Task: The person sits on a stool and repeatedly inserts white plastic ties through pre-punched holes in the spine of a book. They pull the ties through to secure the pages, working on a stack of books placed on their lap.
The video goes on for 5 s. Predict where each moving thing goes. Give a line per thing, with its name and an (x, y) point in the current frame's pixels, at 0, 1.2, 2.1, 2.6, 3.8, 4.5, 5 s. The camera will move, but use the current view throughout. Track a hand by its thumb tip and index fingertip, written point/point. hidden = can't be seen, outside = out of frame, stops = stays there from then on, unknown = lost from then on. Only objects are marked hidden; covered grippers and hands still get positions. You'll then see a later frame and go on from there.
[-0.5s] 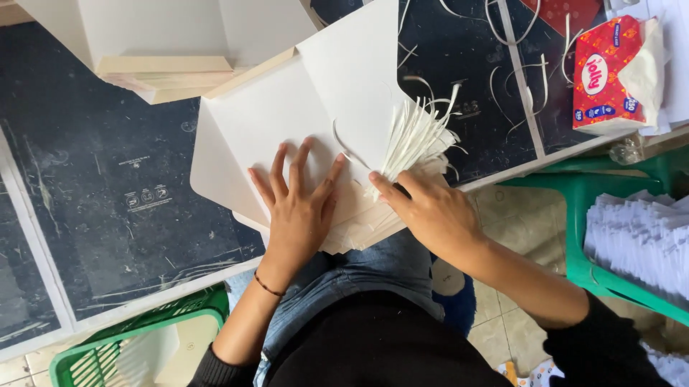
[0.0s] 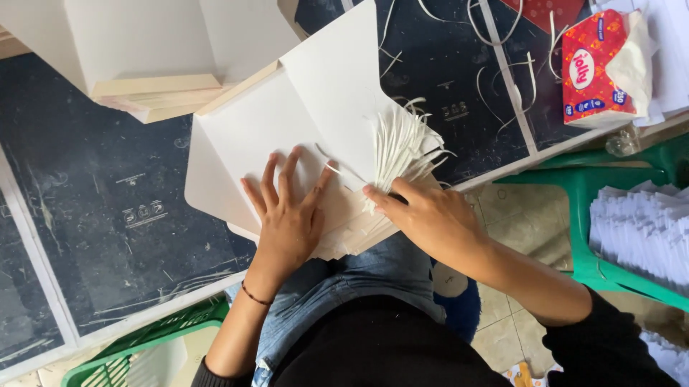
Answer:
white unfolded envelope blank: (296, 129) (320, 137) (189, 46) (317, 131) (280, 127) (269, 132) (224, 121)
bunch of white strips: (401, 151) hidden (343, 88) (488, 11) hidden hidden hidden
left hand: (311, 210)/(333, 164) (345, 214)/(313, 111) (240, 117)/(230, 117) (331, 206)/(329, 203) (311, 194)/(311, 174) (310, 189)/(309, 169) (279, 192)/(269, 169)
right hand: (380, 208)/(372, 193) (371, 95)/(354, 96) (316, 145)/(303, 123) (468, 38)/outside (314, 65)/(303, 47) unknown

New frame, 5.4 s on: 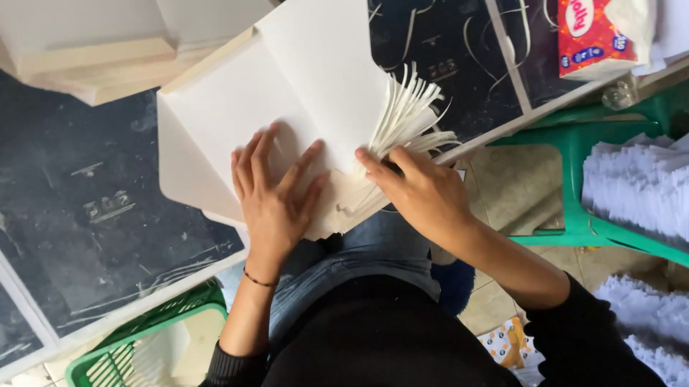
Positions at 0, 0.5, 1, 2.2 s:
white unfolded envelope blank: (285, 113) (324, 105) (342, 104) (312, 92)
bunch of white strips: (404, 118) (431, 124) (442, 49) hidden
left hand: (323, 177)/(318, 144) (338, 182)/(357, 142) (332, 197)/(303, 75) (319, 166)/(310, 161)
right hand: (374, 174)/(357, 156) (400, 168)/(394, 153) (456, 40)/(438, 46) (347, 103)/(336, 72)

